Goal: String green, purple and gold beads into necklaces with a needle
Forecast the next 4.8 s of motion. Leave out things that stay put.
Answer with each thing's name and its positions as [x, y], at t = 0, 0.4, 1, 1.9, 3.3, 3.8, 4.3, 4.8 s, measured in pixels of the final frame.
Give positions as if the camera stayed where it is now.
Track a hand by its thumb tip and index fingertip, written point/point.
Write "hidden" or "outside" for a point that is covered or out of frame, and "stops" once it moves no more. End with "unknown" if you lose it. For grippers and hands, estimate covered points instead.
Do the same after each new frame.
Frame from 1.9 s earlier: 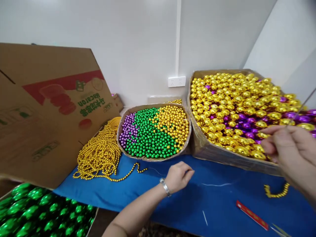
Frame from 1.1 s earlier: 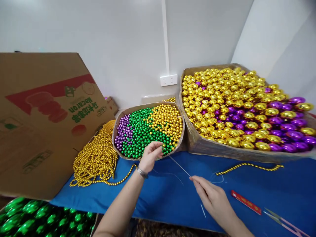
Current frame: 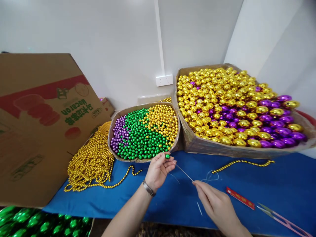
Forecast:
long beading needle: [183, 171] [191, 169] [201, 166] [194, 169] [187, 178] [184, 179] [181, 176] [177, 174]
small green bead: [167, 156] [188, 164] [218, 180] [208, 183] [193, 185] [189, 185] [187, 185] [184, 184]
large gold bead: hidden hidden hidden [181, 152] [175, 168] [173, 172] [176, 174] [178, 176]
left hand: [165, 153]/[169, 153] [179, 153]/[184, 154] [204, 132]/[203, 129] [178, 150]/[179, 146] [179, 175]/[171, 157] [177, 178]/[171, 159] [125, 141]/[127, 137] [133, 141]/[134, 139]
right hand: [200, 188]/[193, 182] [205, 185]/[197, 180] [219, 187]/[210, 180] [214, 191]/[206, 184] [201, 192]/[194, 185] [197, 192]/[190, 186] unknown

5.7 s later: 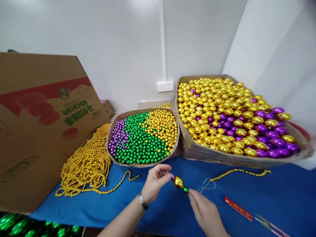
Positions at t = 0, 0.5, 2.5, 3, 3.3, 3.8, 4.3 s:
long beading needle: [178, 182] hidden [169, 188] [167, 184] [166, 185] [168, 188] [170, 187]
small green bead: [186, 190] hidden [207, 195] stops
large gold bead: [178, 182] hidden [201, 196] stops
small purple bead: [173, 176] hidden [193, 200] hidden hidden hidden hidden
large green bead: hidden hidden hidden [148, 173] [148, 175] [148, 175] [160, 183]
left hand: [172, 175]/[172, 168] [184, 167]/[185, 166] unknown
right hand: [192, 197]/[187, 191] [195, 182]/[189, 173] [182, 206]/[174, 198] [184, 204]/[176, 196] [184, 205]/[176, 197] [187, 205]/[179, 197] [185, 201]/[177, 195]

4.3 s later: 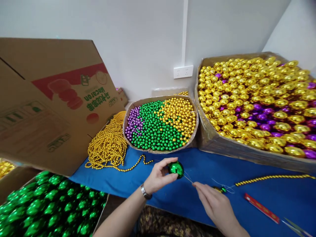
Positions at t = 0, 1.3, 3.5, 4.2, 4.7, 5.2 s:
long beading needle: [185, 175] [190, 169] hidden [192, 161] [190, 166] [189, 170]
large green bead: [176, 170] [193, 174] [201, 185] [201, 185] hidden hidden
large purple bead: hidden hidden hidden [175, 139] [179, 151] [181, 159]
left hand: [177, 176]/[176, 158] [180, 152]/[180, 151] [253, 118]/[261, 114] [172, 138]/[175, 133] [178, 152]/[179, 145] [182, 161]/[182, 153]
right hand: [200, 190]/[192, 183] [207, 189]/[201, 182] [217, 180]/[206, 176] [206, 180]/[199, 174] [204, 183]/[197, 176] [203, 185]/[196, 179]

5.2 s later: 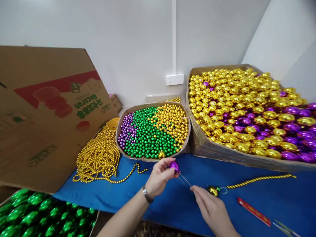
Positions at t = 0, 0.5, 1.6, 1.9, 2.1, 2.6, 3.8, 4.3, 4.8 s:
long beading needle: [184, 178] [183, 180] [179, 175] [180, 175] [180, 174] [182, 172] [183, 177] [185, 174] [177, 175]
large purple bead: [174, 167] [176, 173] [186, 182] [186, 182] [187, 181] [189, 180] [188, 184] [190, 183] [186, 185]
small green bead: hidden hidden [167, 159] [169, 161] [177, 170] [183, 172] [185, 178] [187, 176] [180, 177]
large gold bead: [162, 155] [162, 155] [162, 155] [162, 155] [163, 155] [165, 157] [180, 171] [182, 168] [172, 169]
left hand: [175, 170]/[175, 160] [179, 179]/[177, 166] [166, 157]/[168, 157] [168, 159]/[167, 159] [169, 160]/[169, 156] [170, 162]/[169, 152] [175, 173]/[176, 156] [135, 134]/[136, 133] [161, 155]/[162, 154]
right hand: [198, 193]/[190, 187] [197, 194]/[190, 187] [197, 194]/[189, 187] [197, 194]/[190, 187] [198, 193]/[190, 186] [199, 193]/[193, 186] [192, 189]/[189, 192] [194, 189]/[191, 188] [193, 192]/[188, 189]

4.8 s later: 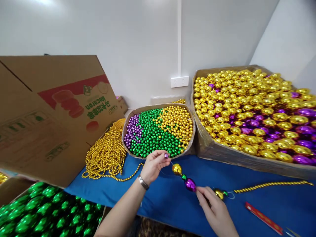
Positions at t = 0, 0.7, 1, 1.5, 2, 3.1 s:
large purple bead: [191, 185] [191, 186] [191, 186] [188, 188] [185, 196] [192, 192]
small green bead: [184, 177] [184, 178] [184, 179] [182, 181] [180, 194] hidden
large gold bead: [177, 169] [177, 170] [176, 171] [175, 172] [174, 191] [185, 185]
small purple bead: [166, 155] [169, 160] [169, 161] [170, 167] hidden [181, 179]
left hand: [166, 154]/[166, 153] [169, 159]/[168, 158] [169, 162]/[167, 160] [170, 166]/[169, 164] [177, 177]/[177, 178] [179, 176]/[179, 175]
right hand: [197, 193]/[193, 189] [199, 195]/[194, 190] [199, 196]/[194, 190] [196, 198]/[192, 193] [195, 198]/[189, 191] [189, 191]/[188, 185]

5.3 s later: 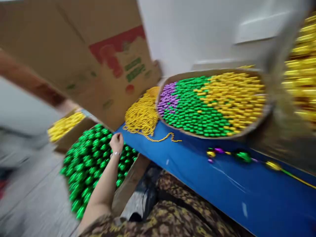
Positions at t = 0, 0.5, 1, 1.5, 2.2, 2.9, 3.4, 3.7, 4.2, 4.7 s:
long beading needle: hidden hidden hidden [208, 167] [211, 168] [219, 165] [228, 163] [239, 162] [236, 160] [235, 163]
large green bead: hidden hidden [157, 140] [186, 147] [202, 157] [223, 169] [233, 170] [244, 172] [240, 169] [239, 169]
small gold bead: hidden hidden hidden hidden hidden hidden hidden hidden [229, 138] [231, 149]
left hand: [122, 137]/[123, 136] [123, 162]/[121, 161] [153, 138]/[156, 132] [187, 150]/[187, 136] [205, 164]/[200, 142] [206, 133]/[210, 128] [230, 122]/[234, 121] [234, 122]/[237, 119] [230, 136]/[230, 135] [236, 151]/[234, 148]

